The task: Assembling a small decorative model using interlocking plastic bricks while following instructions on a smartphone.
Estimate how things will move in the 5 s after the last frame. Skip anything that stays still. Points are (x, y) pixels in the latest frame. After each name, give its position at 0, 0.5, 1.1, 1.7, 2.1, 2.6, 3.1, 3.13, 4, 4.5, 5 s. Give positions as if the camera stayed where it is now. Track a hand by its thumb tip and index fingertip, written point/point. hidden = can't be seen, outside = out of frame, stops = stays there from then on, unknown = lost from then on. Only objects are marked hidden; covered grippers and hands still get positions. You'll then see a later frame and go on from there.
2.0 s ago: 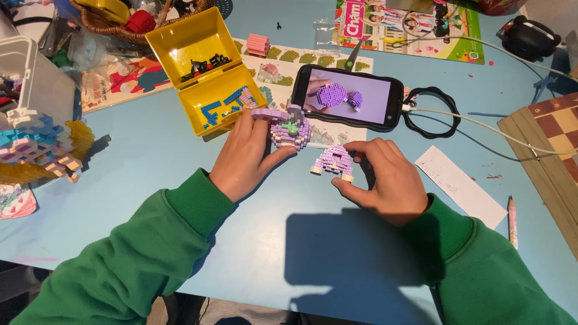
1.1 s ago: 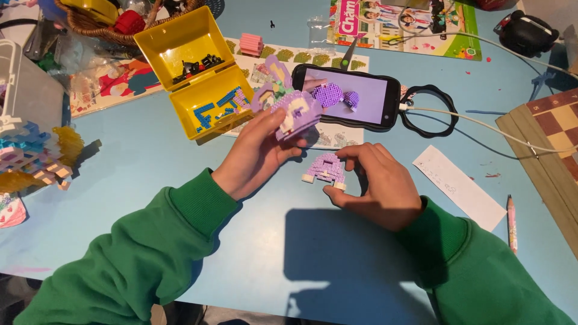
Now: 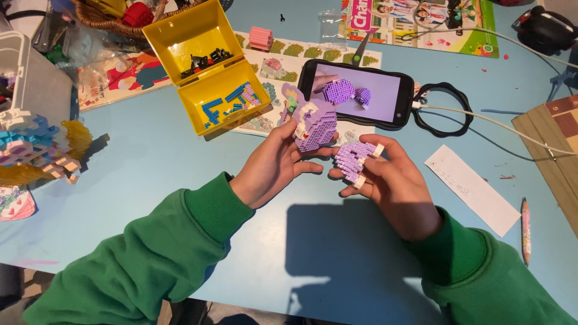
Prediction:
purple brick bunny head: (312, 124) (319, 123) (328, 128) (311, 138) (302, 155) stops
purple brick body with white feet: (355, 162) (356, 152) (349, 158) (368, 161) (339, 175) stops
left hand: (295, 118)/(326, 126) (302, 126)/(324, 128) (318, 144)/(326, 135) (301, 152)/(298, 122) (298, 168)/(306, 131) (297, 172)/(305, 130) (297, 172)/(304, 127) (297, 172)/(303, 127) (298, 174)/(304, 131) (297, 173)/(300, 139) (298, 176)/(300, 132)
right hand: (369, 161)/(360, 139) (352, 162)/(356, 130) (344, 165)/(355, 140) (356, 174)/(373, 144) (350, 173)/(362, 150) (385, 115)/(374, 95) (427, 99)/(400, 102) (432, 99)/(403, 102) (348, 97)/(330, 103) (359, 95)/(334, 86) (399, 107)/(380, 97)

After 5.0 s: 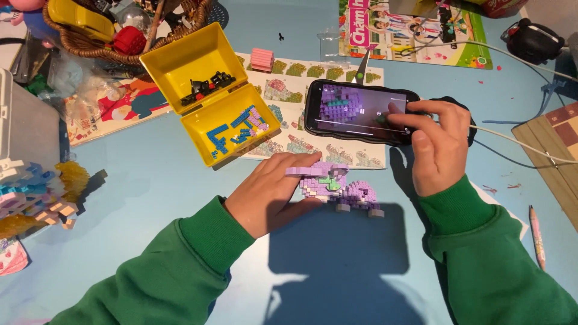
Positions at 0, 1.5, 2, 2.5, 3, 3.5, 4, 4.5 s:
purple brick bunny head: (322, 181) (334, 159) (332, 159) (333, 163) (333, 169) stops
purple brick body with white feet: (360, 197) (364, 193) (373, 174) (368, 177) (377, 181) stops
left hand: (318, 202)/(316, 156) (336, 179)/(329, 142) (330, 177)/(325, 138) (329, 180)/(320, 135) (328, 184)/(324, 149) (326, 187)/(324, 149) (330, 190)/(323, 152) (328, 190)/(319, 152)
right hand: (420, 129)/(396, 117) (358, 203)/(357, 172) (365, 184)/(368, 151) (357, 184)/(366, 145) (336, 182)/(347, 159) (342, 185)/(345, 160) (348, 182)/(350, 159) (344, 182)/(351, 160)

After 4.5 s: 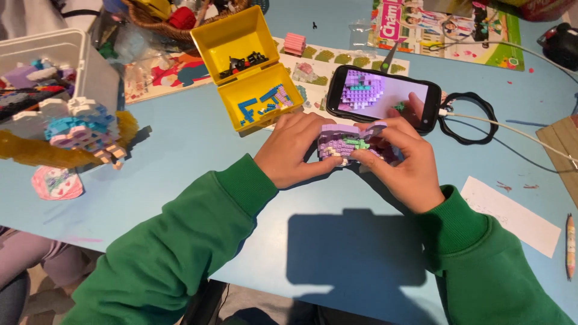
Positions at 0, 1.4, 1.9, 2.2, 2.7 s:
purple brick body with white feet: (387, 152) (374, 148) (373, 146) (379, 142) (379, 142)
left hand: (339, 162)/(335, 128) (336, 158)/(328, 122) (336, 156)/(328, 121) (337, 154)/(333, 119) (326, 159)/(321, 122)
right hand: (354, 155)/(363, 136) (358, 151)/(369, 121) (360, 154)/(368, 128) (371, 143)/(373, 125) (378, 137)/(387, 148)

